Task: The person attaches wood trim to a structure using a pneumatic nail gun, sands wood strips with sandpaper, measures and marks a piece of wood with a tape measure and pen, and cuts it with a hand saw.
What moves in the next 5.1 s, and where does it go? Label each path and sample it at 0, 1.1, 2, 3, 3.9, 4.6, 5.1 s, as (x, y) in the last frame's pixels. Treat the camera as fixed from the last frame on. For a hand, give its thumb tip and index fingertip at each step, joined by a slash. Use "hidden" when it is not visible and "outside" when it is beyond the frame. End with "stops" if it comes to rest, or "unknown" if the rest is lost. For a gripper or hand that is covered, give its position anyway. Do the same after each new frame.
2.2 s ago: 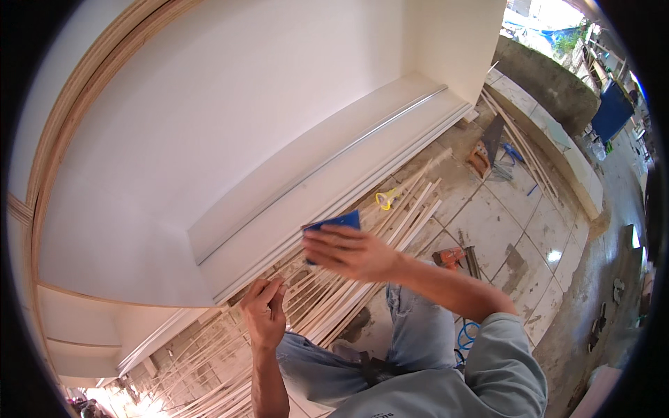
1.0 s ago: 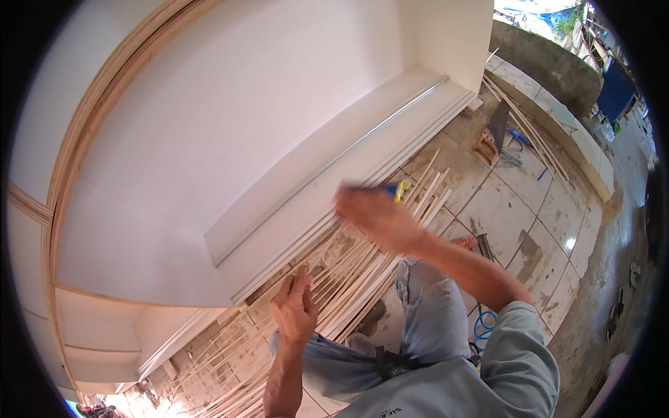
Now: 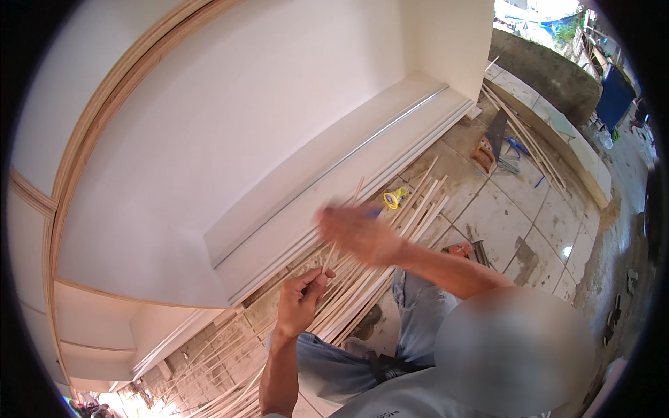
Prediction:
blue sanding block with sandpaper: (355, 213) (358, 205) (415, 150) (346, 233) (342, 239) (412, 158) (398, 168)
long thin wood strip: (326, 263) (326, 257) (327, 263) (317, 262) (313, 272) (322, 243) (320, 243)
left hand: (323, 275)/(331, 278) (321, 271)/(330, 274) (284, 316)/(290, 316) (309, 277)/(310, 266) (308, 280)/(310, 274) (295, 278)/(295, 270) (293, 277)/(295, 267)
right hand: (343, 243)/(323, 228) (345, 228)/(323, 212) (400, 175)/(384, 162) (339, 247)/(321, 234) (336, 259)/(315, 252) (389, 187)/(375, 175) (373, 202)/(358, 190)

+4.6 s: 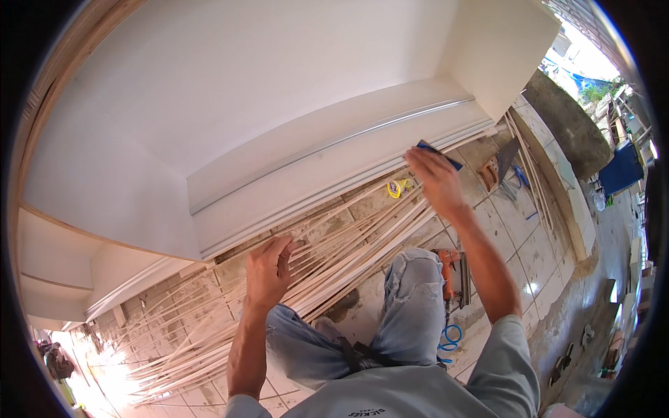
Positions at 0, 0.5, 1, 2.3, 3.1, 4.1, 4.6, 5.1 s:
blue sanding block with sandpaper: (440, 156) (425, 161) (374, 185) (419, 158) (455, 156) (385, 176) (379, 242) (395, 239)
long thin wood strip: (329, 215) (326, 214) (317, 218) (338, 220) (337, 212) (324, 219) (343, 261) (349, 257)
left hand: (290, 247)/(294, 238) (288, 245)/(293, 235) (294, 239)/(301, 231) (317, 246)/(315, 245) (291, 250)/(292, 244) (291, 247)/(292, 244) (322, 270)/(321, 273) (324, 270)/(325, 269)
right hand: (409, 176)/(399, 160) (389, 186)/(378, 170) (355, 208)/(341, 195) (398, 180)/(390, 167) (412, 177)/(408, 157) (378, 196)/(361, 182) (373, 257)/(365, 241) (392, 254)/(384, 236)

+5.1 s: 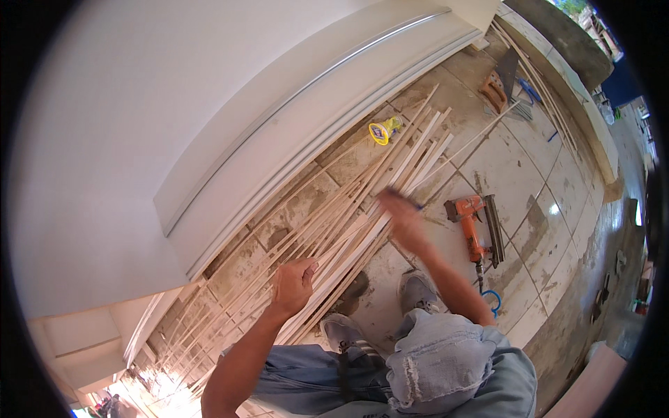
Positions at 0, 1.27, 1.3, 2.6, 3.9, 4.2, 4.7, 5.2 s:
blue sanding block with sandpaper: (400, 200) (349, 229) (370, 213) (497, 119) (463, 160) (345, 234) (362, 209) (459, 149)
long thin wood strip: (345, 239) (325, 258) (333, 250) (382, 195) (373, 214) (375, 222) (328, 246) (364, 230)
left hand: (317, 264)/(318, 261) (313, 270)/(314, 279) (313, 272)/(314, 281) (267, 278)/(269, 285) (276, 281)/(278, 293) (284, 279)/(286, 292) (291, 272)/(294, 287) (296, 280)/(297, 296)
right hand: (400, 219)/(384, 200) (352, 244)/(337, 226) (366, 230)/(355, 210) (485, 134)/(474, 116) (444, 173)/(437, 157) (348, 248)/(331, 233) (362, 236)/(347, 220) (449, 166)/(442, 147)

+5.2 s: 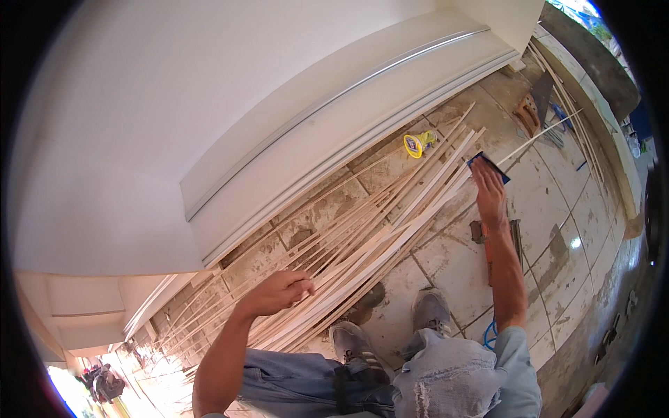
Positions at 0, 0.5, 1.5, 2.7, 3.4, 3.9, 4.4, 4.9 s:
blue sanding block with sandpaper: (489, 167) (358, 226) (346, 233) (315, 243) (388, 188) (466, 194) (367, 276) (479, 161)
long thin wood strip: (387, 238) (319, 251) (311, 257) (342, 229) (329, 227) (363, 192) (369, 184) (399, 185)
left hand: (311, 280)/(310, 296) (287, 274)/(283, 291) (280, 272)/(280, 279) (273, 269)/(273, 272) (274, 273)/(275, 287) (236, 282)/(238, 294) (240, 278)/(244, 295) (269, 278)/(276, 279)
right hand: (478, 184)/(472, 163) (361, 247)/(344, 232) (349, 261)/(327, 238) (323, 272)/(297, 252) (371, 224)/(358, 195) (453, 205)/(457, 187) (349, 212)/(330, 210) (493, 128)/(483, 126)

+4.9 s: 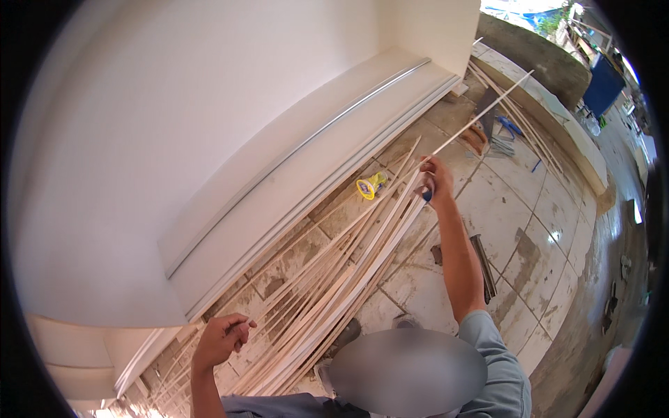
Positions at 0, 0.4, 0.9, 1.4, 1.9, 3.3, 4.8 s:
blue sanding block with sandpaper: (426, 190) (400, 332) (401, 353) (320, 260) (368, 211) (308, 275) (325, 264)
long thin wood strip: (350, 228) (324, 250) (316, 256) (310, 268) (335, 253) (335, 250) (342, 241)
left hand: (247, 325)/(253, 326) (254, 316)/(260, 318) (263, 312)/(266, 309) (279, 307)/(279, 300) (281, 312)/(284, 307) (278, 312)/(279, 306) (280, 317)/(281, 317)
right hand: (435, 157)/(425, 158) (407, 307)/(401, 310) (417, 353)/(412, 347) (337, 288)/(320, 270) (366, 226)/(353, 212) (323, 277)/(302, 262) (335, 266)/(320, 253)

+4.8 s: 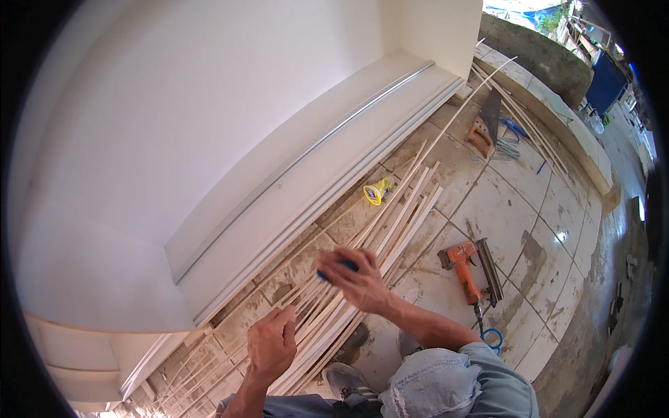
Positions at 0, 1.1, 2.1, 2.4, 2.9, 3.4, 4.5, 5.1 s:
blue sanding block with sandpaper: (338, 269) (344, 255) (349, 259) (411, 204) (400, 212) (375, 230) (415, 197) (346, 283)
long thin wood strip: (355, 246) (363, 233) (368, 237) (364, 250) (361, 248) (347, 256) (350, 257) (359, 243)
left hand: (293, 320)/(293, 321) (288, 320)/(290, 315) (282, 322)/(285, 316) (278, 330)/(282, 321) (282, 327)/(286, 321) (287, 322)/(290, 316) (284, 322)/(287, 317) (301, 306)/(303, 301)
right hand: (348, 271)/(333, 257) (350, 259)/(338, 247) (359, 257)/(346, 248) (399, 214)/(393, 205) (389, 225)/(381, 215) (368, 244)/(358, 232) (407, 207)/(401, 195) (349, 279)/(336, 264)

